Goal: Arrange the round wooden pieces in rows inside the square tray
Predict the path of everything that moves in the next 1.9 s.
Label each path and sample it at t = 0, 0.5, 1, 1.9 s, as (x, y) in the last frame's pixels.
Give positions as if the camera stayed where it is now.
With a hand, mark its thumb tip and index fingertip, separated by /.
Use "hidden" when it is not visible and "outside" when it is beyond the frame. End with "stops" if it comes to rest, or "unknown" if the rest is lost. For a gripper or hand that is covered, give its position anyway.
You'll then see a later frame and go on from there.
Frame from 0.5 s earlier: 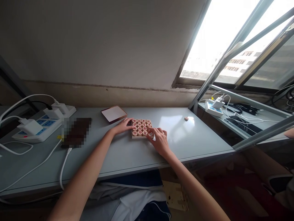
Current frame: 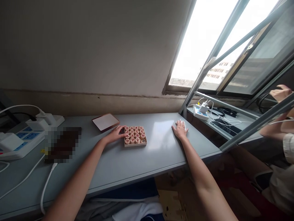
round wooden chess piece: (165, 128) (156, 131) (144, 139) (145, 139)
square printed cardboard box lid: (106, 122) (106, 122) (106, 122) (131, 120)
left hand: (128, 134)/(127, 126) (128, 134)/(127, 126) (127, 130)/(127, 126) (117, 118)/(122, 119)
right hand: (173, 126)/(176, 122) (156, 133)/(154, 130) (145, 140)/(143, 137) (157, 133)/(157, 123)

